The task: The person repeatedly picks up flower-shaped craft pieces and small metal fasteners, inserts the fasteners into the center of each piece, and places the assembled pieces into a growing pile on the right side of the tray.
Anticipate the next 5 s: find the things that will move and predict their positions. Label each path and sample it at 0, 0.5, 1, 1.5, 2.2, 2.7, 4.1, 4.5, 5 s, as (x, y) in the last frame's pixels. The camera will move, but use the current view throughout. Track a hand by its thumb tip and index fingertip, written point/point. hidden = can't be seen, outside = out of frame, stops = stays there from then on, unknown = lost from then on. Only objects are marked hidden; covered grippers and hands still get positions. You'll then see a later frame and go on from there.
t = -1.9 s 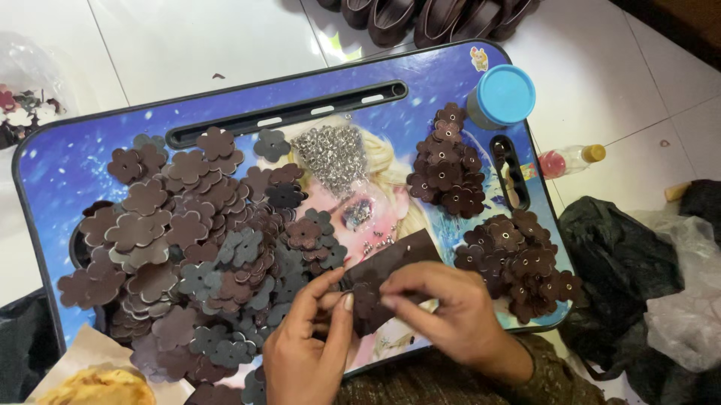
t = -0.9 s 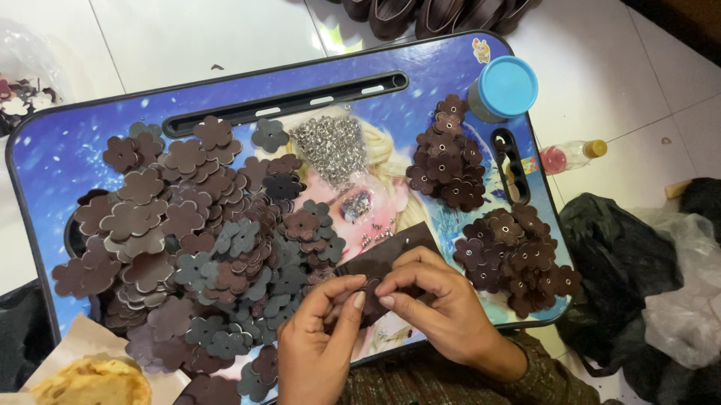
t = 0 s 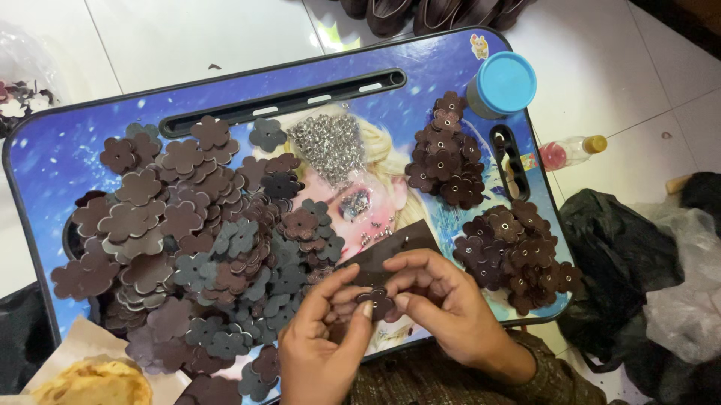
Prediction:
brown leather flower: (376, 303) (352, 318) (451, 286) hidden hidden hidden hidden hidden hidden
brown leather flower with grey back: hidden hidden hidden (307, 312) (307, 312) (309, 308) (348, 345) (357, 343) (350, 352)
left hand: (368, 309)/(354, 270) (350, 323)/(343, 296) (319, 312)/(308, 278) (241, 311)/(231, 295) (291, 351)/(288, 330) (319, 340)/(320, 304) (336, 344)/(313, 294) (351, 357)/(310, 284) (338, 351)/(293, 282)
right hand: (401, 303)/(390, 270) (370, 324)/(361, 292) (464, 299)/(468, 280) (539, 261)/(547, 244) (419, 226)/(422, 213) (428, 229)/(426, 216) (377, 349)/(372, 335) (376, 341)/(391, 315) (375, 366)/(372, 308)

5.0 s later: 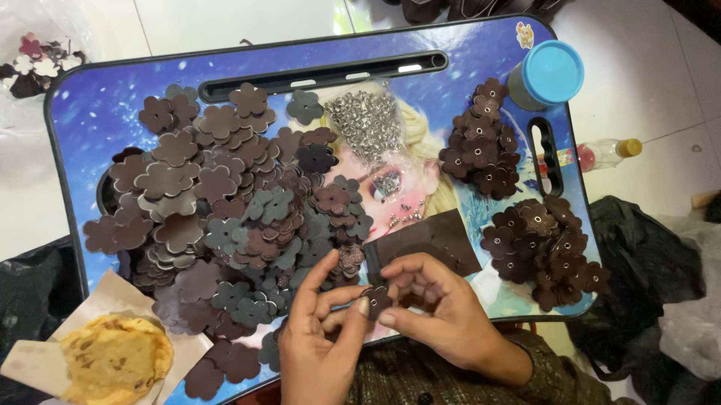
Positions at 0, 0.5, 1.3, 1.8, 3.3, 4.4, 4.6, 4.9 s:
brown leather flower with grey back: (377, 300) (371, 300) (374, 310) (484, 148) hidden hidden hidden hidden
brown leather flower: (332, 198) (332, 198) (332, 198) hidden (388, 263) (396, 283) (402, 282) (393, 275)
left hand: (362, 306)/(330, 255) (366, 306)/(327, 254) (370, 319)/(351, 265) (328, 205)/(319, 181) (374, 280)/(366, 234) (382, 289)/(387, 265) (390, 294)/(394, 263) (372, 286)/(362, 234)
right hand: (388, 319)/(388, 278) (389, 324)/(384, 277) (389, 317)/(382, 294) (491, 160)/(510, 134) (403, 283)/(406, 271) (409, 283)/(417, 252) (405, 279)/(408, 265) (413, 274)/(397, 257)

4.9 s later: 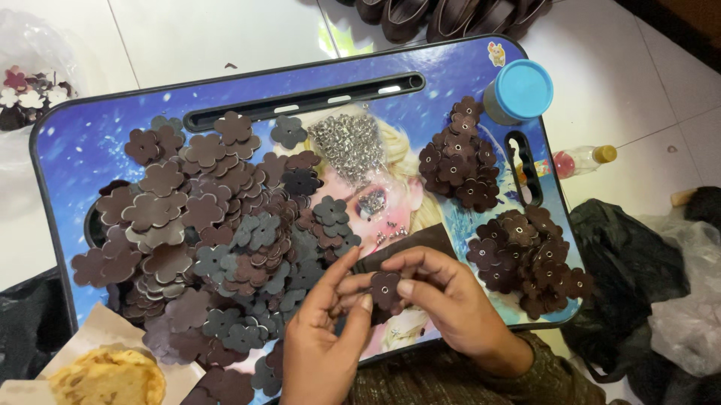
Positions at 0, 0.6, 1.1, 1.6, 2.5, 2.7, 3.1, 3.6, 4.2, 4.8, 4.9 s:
brown leather flower: (385, 289) (383, 292) (373, 300) (378, 282) (435, 184) stops
brown leather flower: hidden hidden hidden hidden hidden hidden hidden (323, 241) (367, 280) (370, 283) (374, 284)
small silver eyelet: (385, 290) (382, 292) hidden hidden (433, 184) stops
left hand: (366, 300)/(355, 252) (376, 303)/(358, 249) (371, 310)/(360, 260) (369, 296)/(348, 247) (328, 247)/(317, 227) (317, 235)/(300, 216) (318, 232)/(292, 218) (316, 260)/(307, 251) (353, 289)/(342, 258) (364, 297)/(356, 265) (365, 299)/(358, 267)
right hand: (404, 286)/(388, 271) (414, 280)/(389, 274) (389, 308)/(383, 290) (389, 291)/(393, 271) (429, 221)/(431, 206) (407, 229)/(412, 218) (403, 237)/(406, 226) (394, 254)/(398, 245) (391, 296)/(388, 286) (386, 291)/(388, 280) (387, 291)/(395, 276)

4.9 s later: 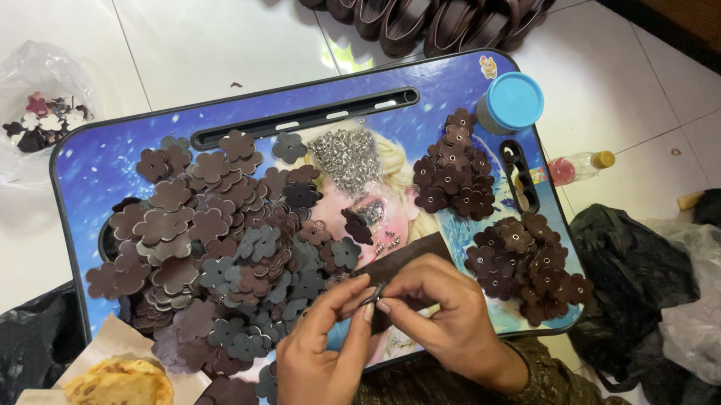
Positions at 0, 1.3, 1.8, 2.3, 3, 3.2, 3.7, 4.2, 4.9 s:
brown leather flower: (374, 297) (362, 307) (427, 221) hidden hidden hidden hidden hidden hidden
dark brown leather flower: (357, 226) (357, 226) (357, 226) (354, 224) (363, 277) (373, 286) stops
small silver eyelet: hidden hidden hidden hidden (397, 279) (393, 289) (392, 289) (386, 289) (378, 290)
left hand: (366, 312)/(359, 281) (359, 315)/(354, 289) (356, 277)/(348, 254) (372, 248)/(339, 203) (359, 290)/(352, 274) (353, 289)/(358, 264) (368, 303)/(364, 263) (372, 307)/(364, 262) (370, 306)/(347, 251)
right hand: (387, 304)/(394, 289) (378, 309)/(377, 298) (437, 229)/(435, 209) (403, 242)/(402, 230) (407, 284)/(403, 275) (404, 293)/(398, 281) (403, 296)/(395, 286) (396, 302)/(391, 289) (405, 289)/(392, 266)

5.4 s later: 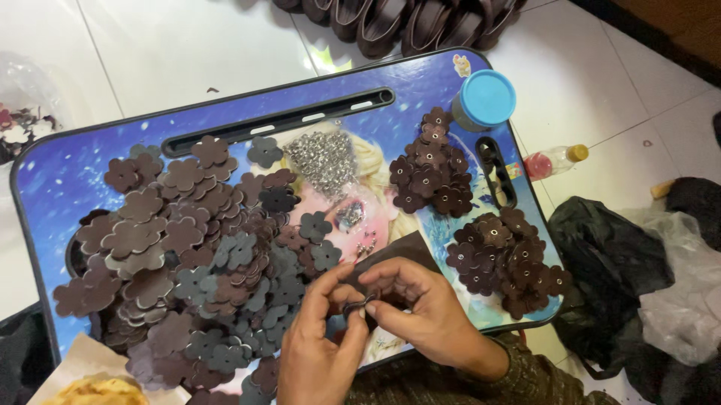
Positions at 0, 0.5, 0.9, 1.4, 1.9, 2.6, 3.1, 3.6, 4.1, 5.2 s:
dark brown leather flower: (360, 304) (444, 190) hidden hidden hidden hidden hidden hidden hidden hidden
brown leather flower: hidden hidden hidden hidden (340, 286) (362, 290) (367, 289) (373, 290) stops
left hand: (359, 312)/(346, 265) (314, 294)/(306, 275) (326, 283)/(324, 261) (335, 266)/(324, 248) (332, 287)/(336, 270) (362, 304)/(356, 274) (368, 309)/(362, 280) (365, 308)/(357, 276) (362, 303)/(362, 283) (335, 290)/(366, 282)
right hand: (373, 309)/(366, 282) (444, 209)/(456, 181) (369, 256)/(372, 243) (373, 260)/(374, 247) (385, 308)/(383, 302) (383, 297)/(377, 287) (383, 300)/(379, 291) (389, 294)/(381, 267) (394, 294)/(382, 271) (405, 287)/(387, 260)

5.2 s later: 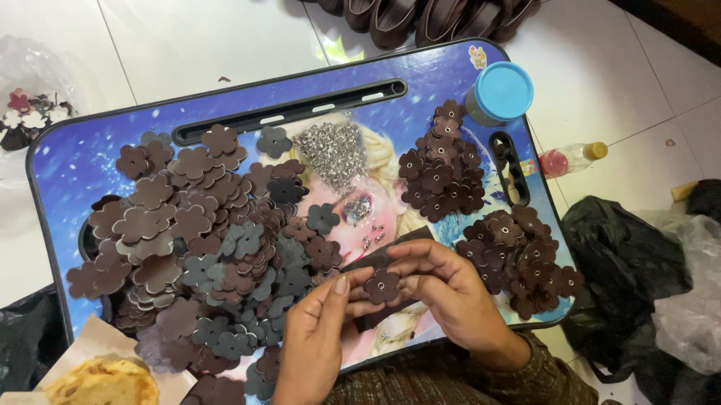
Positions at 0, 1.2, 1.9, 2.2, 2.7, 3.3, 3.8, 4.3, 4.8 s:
brown leather flower: (382, 286) (398, 284) hidden hidden hidden hidden hidden hidden hidden
brown leather flower: (272, 361) (272, 361) (272, 361) (272, 361) (294, 354) (372, 282) (371, 287) (373, 290) (376, 296)
small silver eyelet: hidden hidden hidden hidden hidden (396, 292) (379, 294) (376, 296) hidden
left hand: (342, 281)/(373, 275) (385, 306)/(384, 273) (259, 335)/(254, 317) (274, 354)/(263, 339) (312, 349)/(298, 339) (363, 294)/(357, 264) (363, 304)/(355, 271) (365, 307)/(355, 275) (373, 311)/(366, 280)
right hand: (412, 282)/(395, 254) (404, 285)/(395, 253) (388, 249)/(391, 237) (389, 245)/(392, 236) (403, 247)/(407, 235) (408, 295)/(400, 287) (386, 297)/(382, 290) (385, 301)/(381, 290) (389, 301)/(389, 275)

